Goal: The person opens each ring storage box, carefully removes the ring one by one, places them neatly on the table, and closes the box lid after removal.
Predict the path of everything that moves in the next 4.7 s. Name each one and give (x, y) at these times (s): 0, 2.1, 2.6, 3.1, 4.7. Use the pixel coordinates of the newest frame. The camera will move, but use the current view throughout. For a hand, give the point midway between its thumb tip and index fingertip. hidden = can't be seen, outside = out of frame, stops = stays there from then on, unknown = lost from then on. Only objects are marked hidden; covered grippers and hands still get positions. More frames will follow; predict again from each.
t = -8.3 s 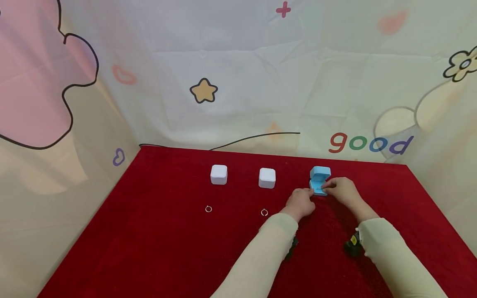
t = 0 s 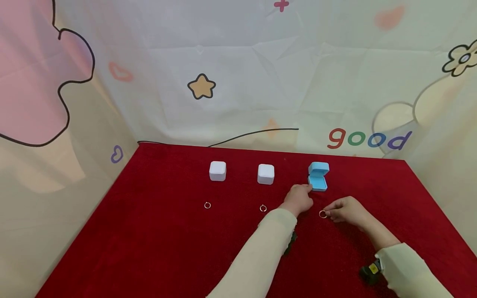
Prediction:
right hand: (322, 209) (322, 204) (328, 184) (329, 169) (320, 165)

